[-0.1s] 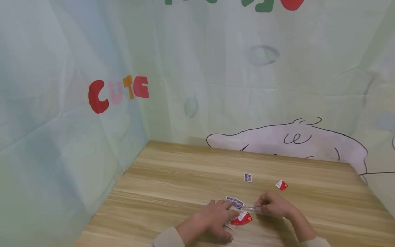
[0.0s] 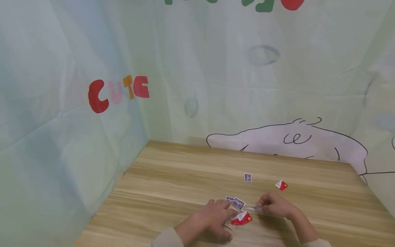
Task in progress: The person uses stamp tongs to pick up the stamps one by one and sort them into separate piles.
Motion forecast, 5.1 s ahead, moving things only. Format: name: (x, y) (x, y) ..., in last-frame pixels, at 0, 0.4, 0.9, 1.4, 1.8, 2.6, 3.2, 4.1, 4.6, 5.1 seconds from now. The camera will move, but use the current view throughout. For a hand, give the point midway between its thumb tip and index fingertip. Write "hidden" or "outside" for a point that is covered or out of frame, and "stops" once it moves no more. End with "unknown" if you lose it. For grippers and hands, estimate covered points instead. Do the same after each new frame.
metal stamp tongs: (253, 208) (254, 204) (248, 198) (246, 194) (249, 191) (257, 188) (259, 188) (261, 194) (257, 199) (252, 202)
purple stamp: (238, 204) (239, 199) (234, 191) (232, 186) (237, 183) (245, 179) stops
left hand: (228, 223) (226, 222) (218, 218) (214, 214) (212, 211) (206, 216) stops
right hand: (252, 208) (252, 205) (246, 199) (243, 195) (246, 193) (254, 191) (255, 191) (258, 196) (254, 201) (250, 205)

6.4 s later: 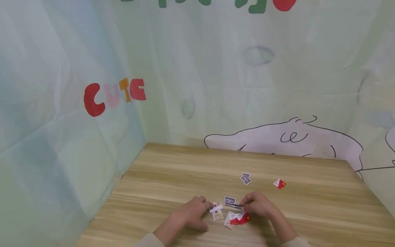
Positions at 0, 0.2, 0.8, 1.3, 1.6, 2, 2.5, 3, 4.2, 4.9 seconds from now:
metal stamp tongs: (235, 206) (234, 207) (232, 207) (232, 208) (233, 207) (233, 206) (237, 204) (239, 203) (235, 187) (229, 181)
cream illustrated stamp: (216, 208) (216, 208) (216, 208) (216, 208) (217, 207) (217, 205) (220, 200) (221, 199) (219, 180) (216, 174)
right hand: (234, 207) (232, 207) (231, 208) (231, 208) (231, 207) (232, 206) (235, 204) (236, 204) (232, 188) (226, 182)

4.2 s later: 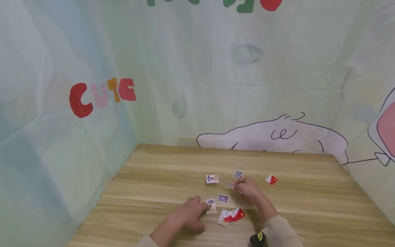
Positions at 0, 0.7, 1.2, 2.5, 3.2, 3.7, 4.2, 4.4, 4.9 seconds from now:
metal stamp tongs: (228, 185) (222, 179) (220, 178) (223, 181) (230, 188) (236, 191) (238, 194) (239, 196) (244, 199)
left hand: (201, 217) (201, 217) (201, 217) (201, 216) (208, 216) (219, 221) (222, 226) stops
right hand: (225, 186) (219, 181) (217, 179) (220, 184) (228, 189) (234, 194) (235, 197) (236, 198) (242, 202)

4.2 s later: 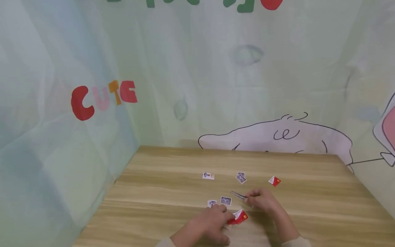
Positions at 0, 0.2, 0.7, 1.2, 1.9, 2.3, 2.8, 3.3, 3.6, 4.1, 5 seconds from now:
metal stamp tongs: (241, 196) (242, 198) (247, 201) (253, 208) (257, 221) (257, 223) (257, 220) stops
right hand: (238, 199) (239, 200) (245, 204) (251, 210) (255, 221) (257, 224) (256, 220) stops

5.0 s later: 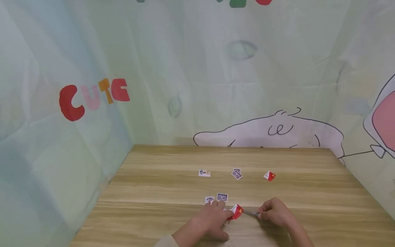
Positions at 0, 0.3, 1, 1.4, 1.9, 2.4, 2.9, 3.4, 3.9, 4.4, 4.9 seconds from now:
metal stamp tongs: (252, 213) (253, 213) (259, 209) (263, 205) (271, 197) (278, 193) (281, 190) (283, 190) (284, 188) (285, 186) (286, 186)
red and white stamp: (236, 211) (237, 210) (241, 205) (246, 201) (255, 190) (262, 184) (267, 180) (270, 179) stops
right hand: (251, 214) (252, 214) (256, 212) (261, 208) (269, 201) (275, 196) (279, 192) (281, 192) stops

